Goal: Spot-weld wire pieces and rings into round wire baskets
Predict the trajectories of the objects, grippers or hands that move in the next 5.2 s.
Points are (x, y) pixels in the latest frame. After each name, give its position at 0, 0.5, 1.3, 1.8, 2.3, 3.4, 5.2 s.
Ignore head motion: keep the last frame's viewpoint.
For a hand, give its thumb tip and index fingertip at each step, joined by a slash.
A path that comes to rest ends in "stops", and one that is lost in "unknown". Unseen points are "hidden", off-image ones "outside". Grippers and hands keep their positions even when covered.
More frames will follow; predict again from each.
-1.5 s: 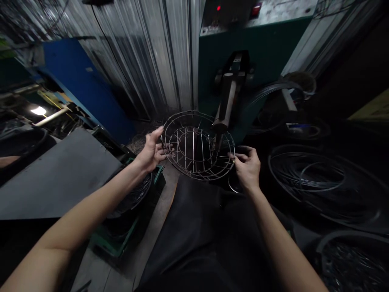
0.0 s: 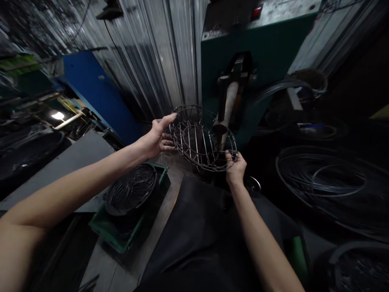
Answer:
round wire basket: (204, 140) (199, 148) (197, 148) (198, 148) (191, 142) (217, 201) hidden
left hand: (175, 115)/(171, 121) (162, 143)/(172, 146) (160, 144)/(171, 147) (161, 144)/(171, 147) (165, 117)/(162, 121) (198, 147)/(203, 156) unknown
right hand: (226, 152)/(226, 154) (228, 150)/(229, 153) (224, 149)/(229, 152) (224, 148)/(229, 151) (257, 180)/(258, 178) (274, 172)/(273, 168) (274, 145)/(275, 147)

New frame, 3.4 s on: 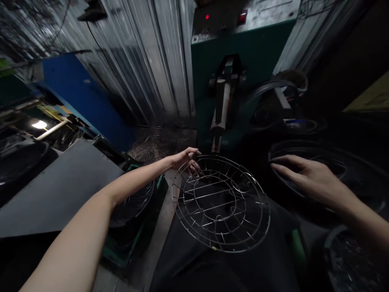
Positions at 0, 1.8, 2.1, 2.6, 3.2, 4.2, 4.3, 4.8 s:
round wire basket: (221, 202) hidden (217, 181) (225, 182) (224, 178) (233, 180) (225, 181) (230, 180)
right hand: (273, 169)/(271, 164) (270, 143)/(270, 145) (236, 132)/(236, 131) (223, 142)/(220, 142) (217, 141)/(220, 140) (265, 149)/(260, 145) (275, 155)/(270, 151) (292, 170)/(283, 165)

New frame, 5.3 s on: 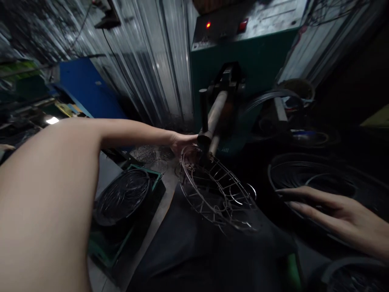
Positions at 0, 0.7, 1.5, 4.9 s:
round wire basket: (216, 191) (177, 208) (160, 205) hidden
left hand: (204, 137)/(201, 160) (182, 157)/(182, 168) (154, 193)/(160, 187) (188, 197)/(189, 188)
right hand: (292, 204)/(277, 193) (249, 204)/(238, 197) (164, 186)/(175, 182) (269, 99)/(275, 101)

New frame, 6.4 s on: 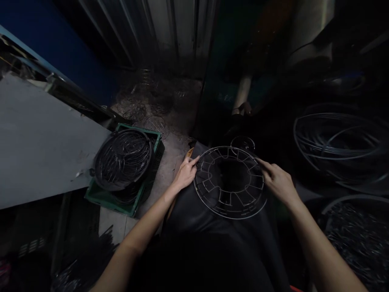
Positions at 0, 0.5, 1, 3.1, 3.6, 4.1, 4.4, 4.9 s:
spoked wire basket frame: (230, 178) (229, 178) (227, 181) (229, 184) (234, 185) (231, 184) (230, 183) (229, 181)
large plain wire ring: (230, 182) (229, 178) (227, 182) (245, 184) (247, 186) (240, 185) (232, 185) (229, 181)
left hand: (194, 167)/(200, 156) (194, 172)/(199, 156) (211, 145)/(214, 143) (211, 153)/(216, 151) (211, 150)/(215, 146) unknown

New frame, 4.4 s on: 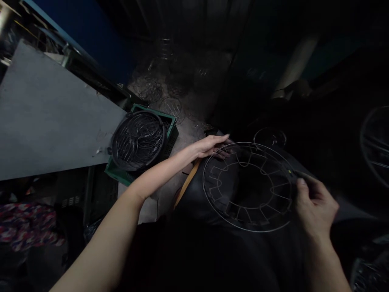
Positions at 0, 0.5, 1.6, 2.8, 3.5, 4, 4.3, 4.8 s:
wire ring with parallel crossbars: hidden hidden hidden hidden hidden hidden (300, 202) (260, 201)
left hand: (227, 136)/(233, 145) (232, 142)/(235, 141) (246, 140)/(243, 141) unknown
right hand: (298, 180)/(296, 173) (301, 178)/(295, 171) (303, 190)/(288, 186) (251, 222)/(293, 206) unknown

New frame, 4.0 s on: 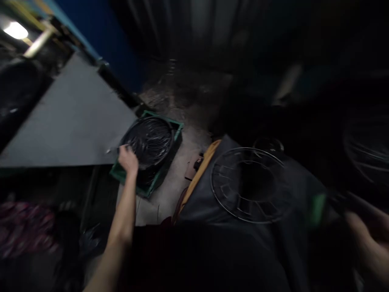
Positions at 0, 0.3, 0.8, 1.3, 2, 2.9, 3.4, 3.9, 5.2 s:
spoked wire basket frame: (252, 184) (252, 184) (252, 184) (255, 181) (256, 183) (261, 163) (278, 161) (270, 167) (267, 168)
large plain wire ring: (252, 185) (252, 185) (252, 185) (255, 182) (255, 184) (259, 166) (276, 163) (269, 169) (265, 171)
wire ring with parallel crossbars: hidden (310, 171) (273, 182) (261, 179) (259, 180) (278, 156) (304, 157) (290, 161) (281, 162)
left hand: (134, 148)/(135, 146) (261, 210)/(276, 220) (241, 163)/(242, 147) (239, 153)/(243, 148) (234, 158)/(236, 149) (242, 165)/(248, 143) (271, 167)/(295, 131) (263, 173)/(284, 146) (257, 170)/(282, 158)
right hand: (332, 203)/(343, 182) outside/(364, 169) (326, 187)/(323, 175) (310, 195)/(304, 184) (293, 198)/(298, 185) (285, 189)/(298, 165) outside (376, 254)/outside (294, 171)/(288, 172)

